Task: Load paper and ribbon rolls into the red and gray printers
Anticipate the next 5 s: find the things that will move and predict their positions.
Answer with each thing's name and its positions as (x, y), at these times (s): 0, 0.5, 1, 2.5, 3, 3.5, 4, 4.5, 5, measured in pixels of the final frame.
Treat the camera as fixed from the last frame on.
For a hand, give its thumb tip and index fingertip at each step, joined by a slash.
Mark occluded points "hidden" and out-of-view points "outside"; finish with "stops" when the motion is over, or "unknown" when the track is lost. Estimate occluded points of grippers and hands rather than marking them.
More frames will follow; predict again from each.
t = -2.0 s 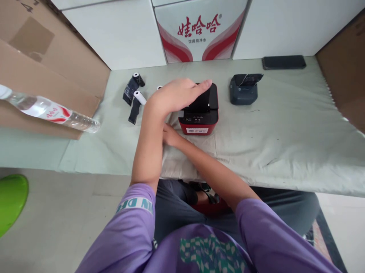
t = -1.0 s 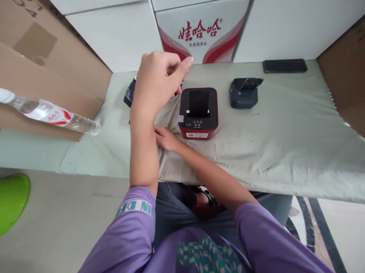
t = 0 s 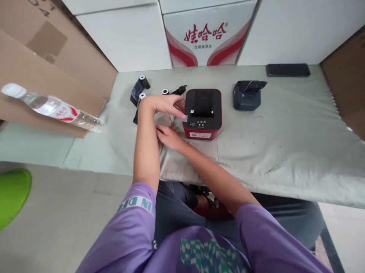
red and black printer: (203, 114) (203, 114) (203, 114) (206, 76) stops
small gray printer: (247, 96) (247, 96) (247, 96) (247, 96) (248, 92) (219, 106) (210, 116) stops
left hand: (186, 121)/(189, 113) (185, 122)/(187, 118) (187, 122)/(185, 119) (195, 68)/(199, 65) (220, 121)/(224, 120) (204, 103)/(210, 102) (198, 105)/(201, 112) (196, 111)/(198, 113) (199, 112)/(203, 102)

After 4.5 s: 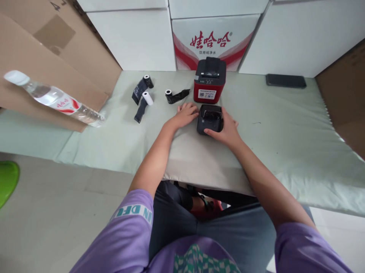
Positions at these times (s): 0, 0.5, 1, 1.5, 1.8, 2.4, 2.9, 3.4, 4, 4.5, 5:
thin black ribbon roll: hidden hidden hidden hidden hidden (209, 114) (209, 114) (210, 121) (209, 116) (171, 80) (170, 69)
left hand: (197, 113)/(199, 115) (201, 115)/(205, 105) (198, 117)/(205, 105) (199, 120)/(205, 109) (201, 118)/(206, 107) (203, 103)/(202, 110) (205, 104)/(202, 102) (207, 118)/(208, 117) (207, 115)/(210, 112) (170, 77)/(168, 76) (174, 73)/(169, 65)
right hand: (203, 131)/(216, 108) (206, 135)/(225, 98) (205, 138)/(221, 99) (205, 138)/(222, 99) (205, 138)/(223, 100) (205, 140)/(222, 98) (205, 134)/(207, 113) (208, 128)/(206, 123) (239, 106)/(239, 105) (238, 107)/(239, 105) (234, 110)/(237, 106)

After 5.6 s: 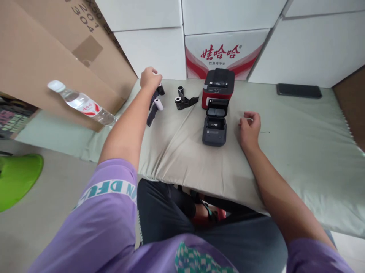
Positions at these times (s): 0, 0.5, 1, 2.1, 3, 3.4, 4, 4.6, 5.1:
black ribbon roll with white core: (160, 89) (161, 89) (181, 76) (216, 124) (216, 125) (216, 124) (216, 123) hidden hidden
left hand: (162, 78)/(159, 75) (164, 93)/(162, 87) (175, 75)/(172, 77) (209, 124)/(212, 120) (200, 137)/(214, 129) (210, 131)/(213, 130) (212, 122)/(209, 124) (213, 122)/(212, 119) (212, 123)/(213, 116)
right hand: (241, 121)/(244, 115) (240, 120)/(243, 115) (239, 119)/(242, 115) (238, 119)/(240, 114) (227, 120)/(224, 105) (225, 121)/(223, 106) (226, 121)/(224, 105) (225, 121)/(218, 116) (218, 125)/(215, 117)

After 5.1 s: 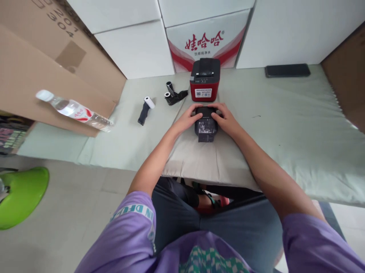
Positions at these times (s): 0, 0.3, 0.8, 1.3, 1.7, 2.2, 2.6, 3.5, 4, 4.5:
small gray printer: (206, 123) (206, 124) (206, 122) (206, 122) (206, 123) (205, 122) (204, 121) (233, 81) (236, 87) (236, 87)
left hand: (203, 114)/(204, 107) (199, 127)/(206, 108) (204, 138)/(208, 107) (199, 108)/(198, 105) (195, 108)/(197, 108) (194, 115)/(200, 107) (196, 114)/(202, 108) (193, 117)/(200, 111) (191, 110)/(193, 101) unknown
right hand: (209, 115)/(205, 108) (211, 113)/(206, 108) (211, 114)/(210, 104) (212, 112)/(210, 105) (208, 116)/(210, 104) (211, 113)/(211, 104) (198, 127)/(217, 102) (222, 80)/(250, 63) (216, 81)/(219, 71) (200, 88)/(215, 72)

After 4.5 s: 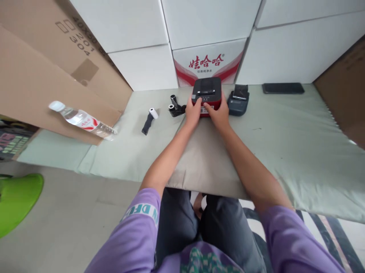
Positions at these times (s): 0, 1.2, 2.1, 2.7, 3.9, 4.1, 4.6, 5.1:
red and black printer: (207, 96) (211, 122) (211, 122) (213, 122) stops
right hand: (204, 99)/(217, 85) (171, 233)/(172, 230) (172, 230)/(170, 227) (171, 227)/(170, 224) (171, 228)/(171, 224) (170, 227)/(170, 224) (171, 227)/(171, 223) (172, 225)/(170, 221)

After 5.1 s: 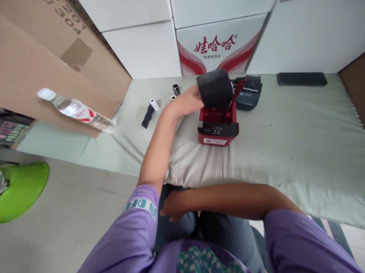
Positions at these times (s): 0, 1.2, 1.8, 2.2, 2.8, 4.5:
black ribbon roll with white core: (173, 99) (173, 99) (172, 98) (178, 70) (218, 115) (221, 110)

